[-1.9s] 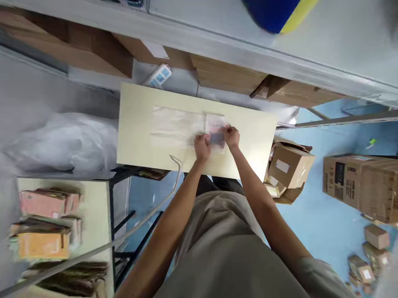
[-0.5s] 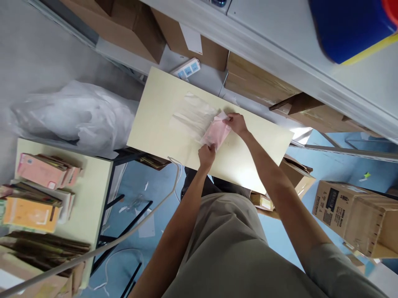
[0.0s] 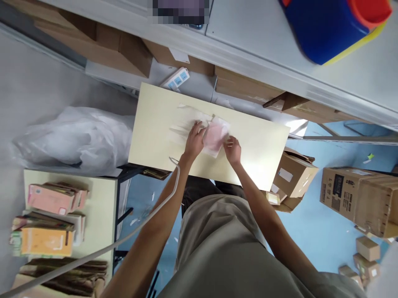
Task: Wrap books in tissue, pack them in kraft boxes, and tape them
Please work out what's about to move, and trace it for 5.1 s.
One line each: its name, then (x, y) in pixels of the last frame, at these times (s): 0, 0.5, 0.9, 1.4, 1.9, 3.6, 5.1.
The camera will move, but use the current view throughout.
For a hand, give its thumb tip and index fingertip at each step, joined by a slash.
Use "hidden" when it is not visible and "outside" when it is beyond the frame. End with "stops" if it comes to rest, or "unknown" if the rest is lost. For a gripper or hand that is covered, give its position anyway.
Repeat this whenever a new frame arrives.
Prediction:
small pink book wrapped in tissue: (215, 136) (219, 136) (203, 128) (199, 131) (192, 129) (154, 106) (155, 109)
white tissue sheet: (192, 127) (192, 128) (185, 124) (183, 125) (181, 126) hidden hidden
left hand: (203, 135)/(208, 127) (208, 142)/(213, 132) (195, 142)/(198, 128) (185, 145)/(188, 125) (187, 145)/(185, 123) (142, 110)/(144, 105) (69, 284)/(59, 282)
right hand: (225, 142)/(228, 135) (223, 143)/(224, 145) (197, 141)/(198, 137) (195, 140)/(204, 135) (198, 142)/(199, 140) unknown

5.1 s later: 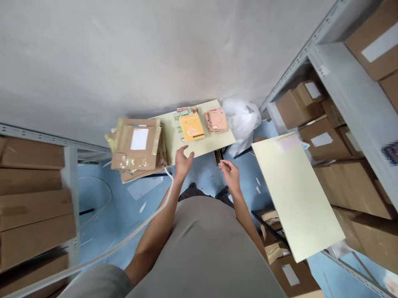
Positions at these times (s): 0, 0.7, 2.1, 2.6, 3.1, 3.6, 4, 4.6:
kraft box with white label: (138, 144) (122, 144) (311, 189) (330, 190) (315, 185) stops
left hand: (192, 152)/(187, 146) (148, 163)/(148, 156) (290, 163)/(286, 163) (312, 167)/(306, 169) (300, 172)/(302, 168) (302, 173)/(303, 170) (304, 180)/(307, 176) (304, 184)/(307, 173)
right hand: (221, 163)/(219, 162) (169, 173)/(173, 172) (306, 206)/(292, 201) (334, 209)/(315, 208) (315, 197)/(317, 199) (323, 193)/(318, 195) (328, 194)/(321, 196) (328, 197)/(323, 196)

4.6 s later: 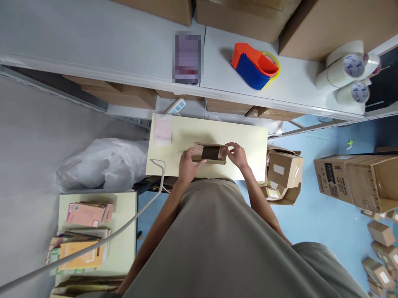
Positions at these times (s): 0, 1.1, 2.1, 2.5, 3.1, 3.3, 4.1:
blue and orange tape dispenser: (254, 66) (254, 66) (252, 65) (233, 100) (194, 157) (193, 159) (204, 168)
left hand: (204, 159)/(195, 148) (201, 154)/(203, 149) (222, 96)/(227, 87) (195, 125)/(197, 116) (165, 160)/(171, 145) (162, 162)/(169, 153) (176, 155)/(186, 160)
right hand: (224, 147)/(224, 146) (229, 156)/(228, 152) (246, 71)/(255, 63) (229, 110)/(240, 106) (200, 169)/(217, 158) (198, 173)/(215, 159) (198, 175)/(211, 170)

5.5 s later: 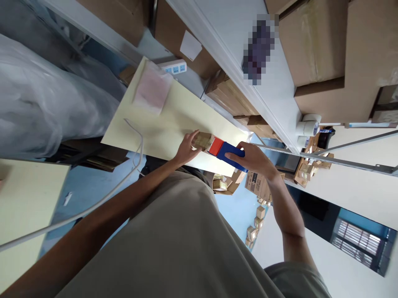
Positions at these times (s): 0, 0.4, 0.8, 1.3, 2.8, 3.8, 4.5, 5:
kraft box with white label: (202, 142) (207, 144) (209, 145) (205, 148) (217, 148) (263, 164) (224, 149) (224, 148)
blue and orange tape dispenser: (227, 153) (231, 157) (236, 157) (229, 155) (243, 161) (285, 123) (279, 100) (279, 100)
left hand: (201, 147)/(199, 131) (205, 148)/(212, 139) (205, 151)/(211, 136) (208, 158)/(219, 136) (210, 153)/(223, 140) (288, 141)/(303, 128) (210, 142)/(205, 139) (211, 145)/(207, 150)
right hand: (225, 153)/(235, 155) (230, 159)/(239, 159) (233, 157)/(239, 158) (230, 156)/(231, 155) (243, 163)/(245, 162) (284, 130)/(290, 126) (254, 140)/(257, 135) (237, 152)/(231, 148)

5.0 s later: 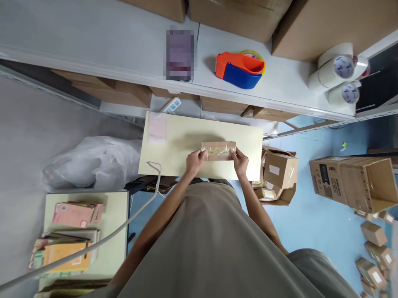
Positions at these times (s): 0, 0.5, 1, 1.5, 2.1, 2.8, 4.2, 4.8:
kraft box with white label: (218, 151) (208, 150) (210, 148) (209, 151) (209, 150) (189, 151) (202, 150) (191, 146)
left hand: (205, 152)/(203, 158) (192, 162)/(194, 160) (195, 151)/(194, 144) (186, 159)/(187, 148) (194, 155)/(197, 150) (189, 160)/(181, 144) (185, 153)/(188, 140) (156, 132)/(149, 129)
right hand: (232, 149)/(231, 148) (221, 162)/(220, 161) (225, 149)/(223, 149) (231, 160)/(227, 155) (227, 155)/(222, 151) (213, 155)/(212, 153) (213, 137)/(214, 144) (168, 134)/(167, 135)

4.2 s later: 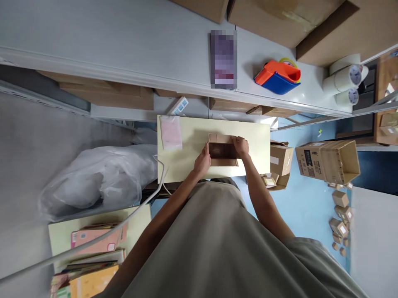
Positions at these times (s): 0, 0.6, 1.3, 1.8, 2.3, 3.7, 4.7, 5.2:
small pink book wrapped in tissue: (171, 132) (170, 130) (182, 130) (250, 150) (256, 149) (233, 151) (238, 149) (238, 149)
kraft box with white label: (223, 151) (223, 149) (222, 148) (229, 144) (229, 144) (229, 144) (224, 150) (228, 149)
left hand: (209, 156)/(208, 142) (172, 136)/(162, 134) (179, 136)/(176, 135) (231, 155)/(228, 155) (234, 156)/(235, 153) (214, 152)/(212, 144) (207, 152)/(195, 148) (223, 167)/(218, 153)
right hand: (233, 137)/(233, 144) (199, 139)/(197, 140) (211, 144)/(209, 143) (241, 150)/(233, 147) (243, 154)/(235, 150) (243, 149)/(242, 145) (231, 160)/(230, 162) (229, 166)/(228, 159)

